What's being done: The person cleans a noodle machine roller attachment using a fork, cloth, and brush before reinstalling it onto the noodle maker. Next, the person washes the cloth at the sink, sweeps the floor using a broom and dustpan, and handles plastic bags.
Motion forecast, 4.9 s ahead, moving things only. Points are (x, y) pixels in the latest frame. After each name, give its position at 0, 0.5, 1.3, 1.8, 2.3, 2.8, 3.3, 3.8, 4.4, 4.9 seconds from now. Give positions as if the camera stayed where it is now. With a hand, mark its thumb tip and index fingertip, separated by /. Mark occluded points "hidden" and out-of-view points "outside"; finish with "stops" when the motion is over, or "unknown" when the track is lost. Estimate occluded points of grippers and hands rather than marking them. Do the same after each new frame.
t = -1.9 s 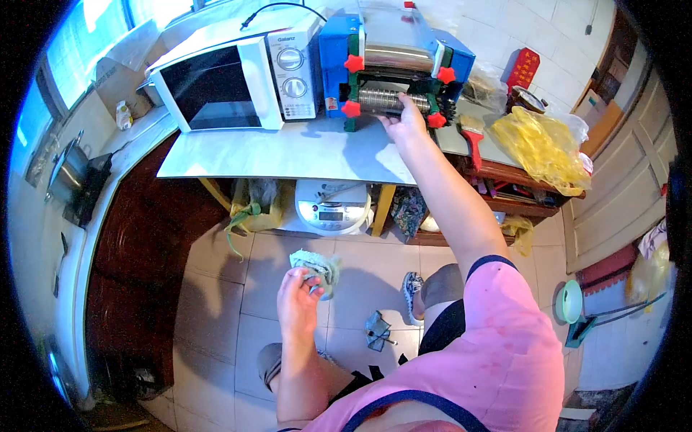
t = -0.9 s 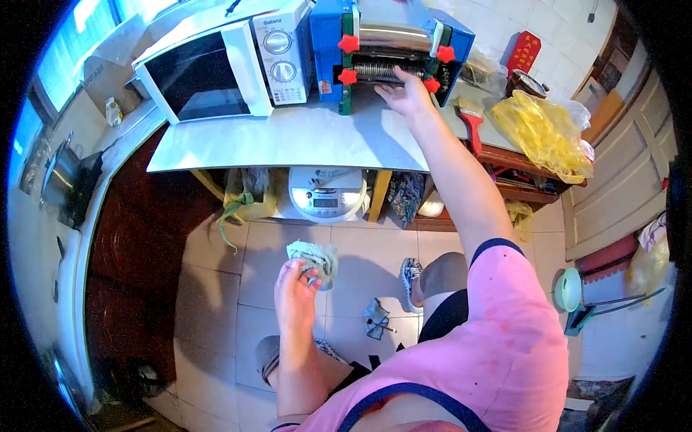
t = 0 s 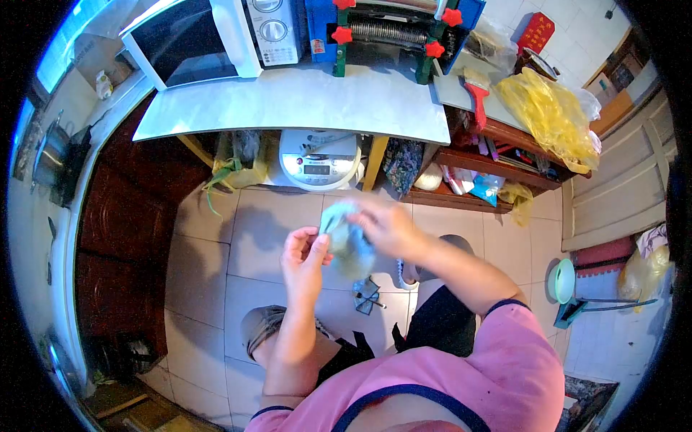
light green cleaning cloth: (346, 238) (405, 122) (365, 154) (404, 129) (431, 121) (440, 100) (417, 116) (412, 111) (418, 112) (404, 99)
left hand: (322, 237)/(316, 230) (311, 244)/(311, 233) (322, 241)/(325, 232) (313, 244)/(314, 236) (324, 243)/(326, 234) (340, 245)/(341, 238) (343, 247)/(344, 240) (366, 239)/(364, 230) (357, 249)/(355, 240) (367, 256)/(363, 246)
right hand: (351, 220)/(343, 201) (384, 91)/(390, 73) (385, 139)/(369, 134) (422, 113)/(409, 104) (432, 86)/(433, 74) (434, 111)/(433, 93) (424, 82)/(437, 63) (410, 73)/(420, 69) (420, 96)/(438, 74) (410, 88)/(430, 71)

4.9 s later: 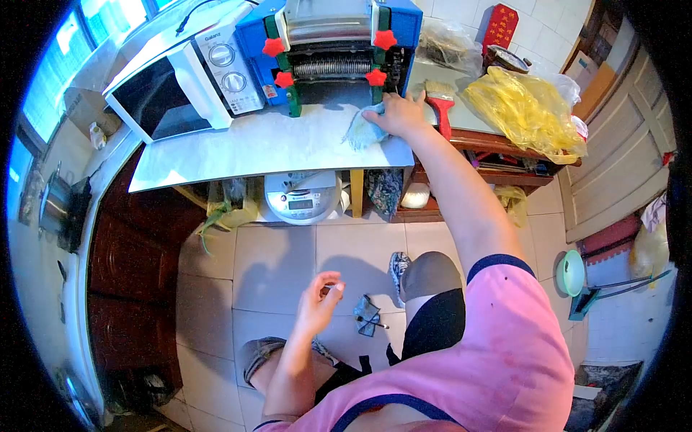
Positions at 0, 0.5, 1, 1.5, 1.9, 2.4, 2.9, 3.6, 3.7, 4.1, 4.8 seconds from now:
light green cleaning cloth: (365, 127) (362, 129) (364, 180) (327, 162) (346, 98) (340, 87) (290, 159) (254, 166) (223, 173) (221, 135) (193, 137)
left hand: (341, 286)/(338, 276) (334, 285)/(332, 275) (327, 293)/(325, 281) (327, 292)/(325, 281) (320, 291)/(317, 280) (296, 296)/(297, 283) (295, 294)/(297, 282) (276, 297)/(279, 285) (269, 295)/(273, 284) (240, 300)/(245, 288) (225, 314)/(231, 302)
right hand: (368, 116)/(388, 94) (376, 115)/(390, 96) (377, 171)/(374, 155) (347, 172)/(333, 169) (320, 107)/(340, 94) (328, 101)/(333, 98) (314, 164)/(299, 162) (269, 173)/(262, 158) (235, 174)/(230, 163) (224, 128)/(221, 122) (193, 146)/(196, 134)

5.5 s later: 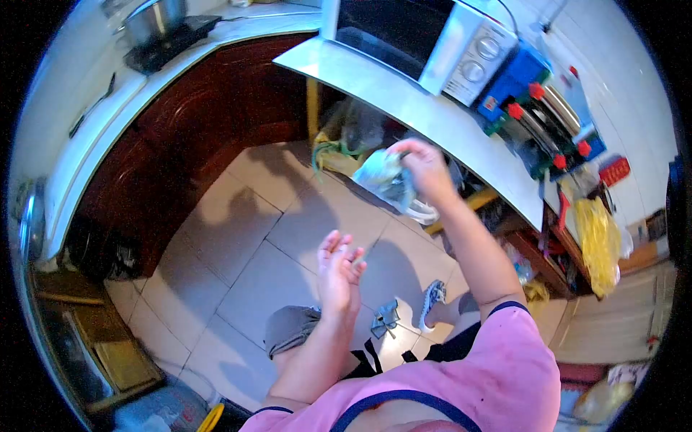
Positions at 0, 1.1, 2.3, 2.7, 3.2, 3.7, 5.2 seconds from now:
light green cleaning cloth: (386, 178) (479, 286) (445, 314) (437, 295) (436, 311) (427, 315) (436, 320)
red-handled paintbrush: (563, 203) (563, 203) (459, 254) (448, 276) (446, 270) (435, 276) (441, 271)
left hand: (346, 247)/(340, 234) (467, 284)/(463, 272) (460, 303)/(454, 284) (432, 283)/(443, 272) (451, 307)/(443, 306) (450, 296)/(446, 298) (451, 307)/(448, 303)
right hand: (403, 160)/(391, 154) (493, 284)/(488, 276) (484, 276)/(469, 289) (477, 283)/(471, 281) (467, 277)/(463, 272) (454, 283)/(449, 278) (461, 274)/(456, 272)

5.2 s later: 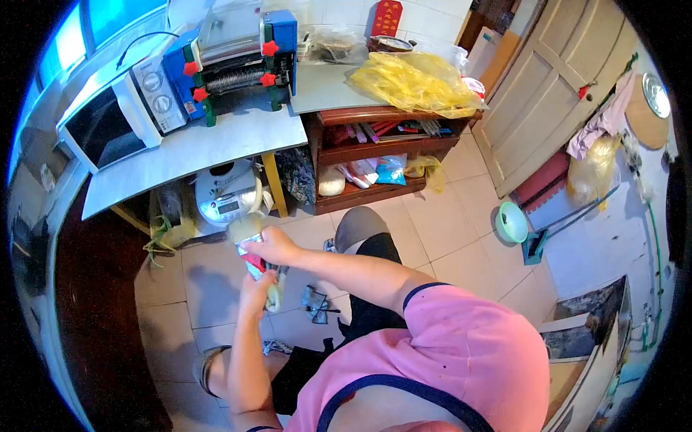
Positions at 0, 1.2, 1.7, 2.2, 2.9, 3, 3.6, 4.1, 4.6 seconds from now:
light green cleaning cloth: (271, 289) (268, 293) (253, 281) (248, 284) (244, 283) (238, 282) (243, 274) (227, 274) (228, 277)
red-handled paintbrush: (252, 251) (266, 240) (254, 252) (241, 256) (235, 255) (230, 258) (232, 255) (220, 259) (222, 254)
left hand: (272, 271)/(270, 269) (243, 268)/(271, 268) (254, 270)/(252, 259) (251, 267)/(245, 262) (240, 265)/(235, 262) (230, 265)/(230, 266) (238, 265)/(235, 263) (228, 265)/(222, 263) (224, 267)/(217, 264)
right hand: (245, 244)/(250, 244) (266, 220)/(263, 239) (264, 244)/(253, 248) (255, 272)/(248, 256) (256, 280)/(249, 259) (253, 282)/(245, 263) (256, 285)/(245, 263) (249, 287)/(234, 265) (248, 285)/(237, 261)

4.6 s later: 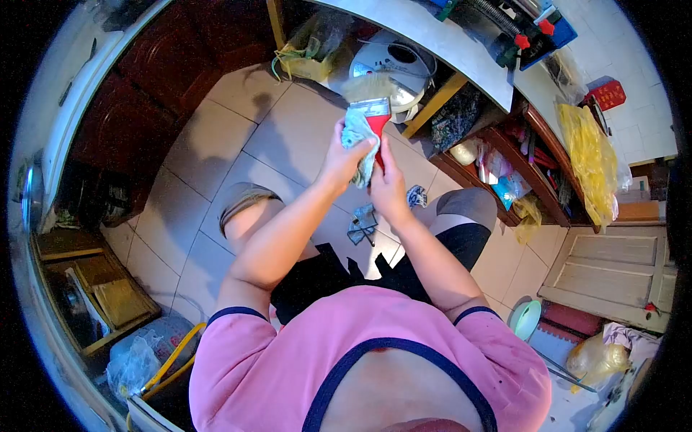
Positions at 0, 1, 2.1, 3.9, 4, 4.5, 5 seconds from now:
light green cleaning cloth: (359, 143) (358, 138) (331, 137) (289, 126) (272, 128) (287, 125) (282, 138)
red-handled paintbrush: (374, 120) (364, 114) (445, 57) hidden hidden hidden hidden
metal fork: (368, 238) (368, 238) (368, 238) (368, 238) (368, 238) (350, 236) (329, 233)
left hand: (368, 131)/(355, 122) (364, 131)/(365, 128) (319, 112)/(333, 114) (258, 103)/(274, 98) (247, 102)/(262, 95) (268, 100)/(285, 97) (261, 111)/(282, 105)
right hand: (370, 166)/(382, 138) (372, 168)/(379, 131) (475, 98)/(464, 111) (419, 23)/(401, 41) (392, 82)/(382, 100) (361, 229)/(373, 228) (366, 218)/(370, 211)

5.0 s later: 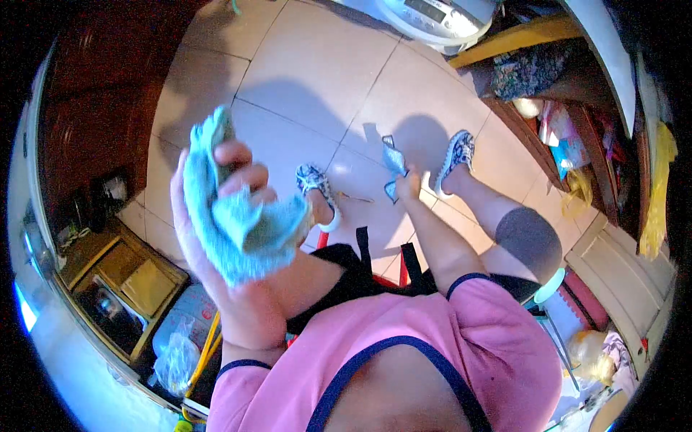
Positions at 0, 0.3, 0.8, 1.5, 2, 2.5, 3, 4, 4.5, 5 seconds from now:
light green cleaning cloth: (238, 211) (216, 242) (209, 238) (191, 183) (240, 178) (320, 108) (419, 288) hidden (591, 409) (594, 391)
silver foil pad with dark trim: (394, 167) (398, 163) (402, 128) (349, 199) (385, 169) (402, 162) (554, 282) (572, 410) outside outside
metal fork: (355, 198) (359, 202) (359, 202) (388, 172) (408, 151) (419, 112) hidden hidden outside outside
left hand: (182, 157)/(215, 134) (166, 197)/(186, 175) (157, 178)/(171, 177) (150, 158)/(162, 145) (194, 137)/(221, 120) (295, 79)/(314, 76) (393, 185)/(451, 233) unknown
right hand: (400, 176)/(405, 166) (409, 162)/(415, 152) (406, 138)/(412, 128) (362, 186)/(354, 190) (393, 159)/(391, 159) (395, 131)/(395, 141) (594, 233)/(572, 243) (583, 416)/(591, 404) outside outside

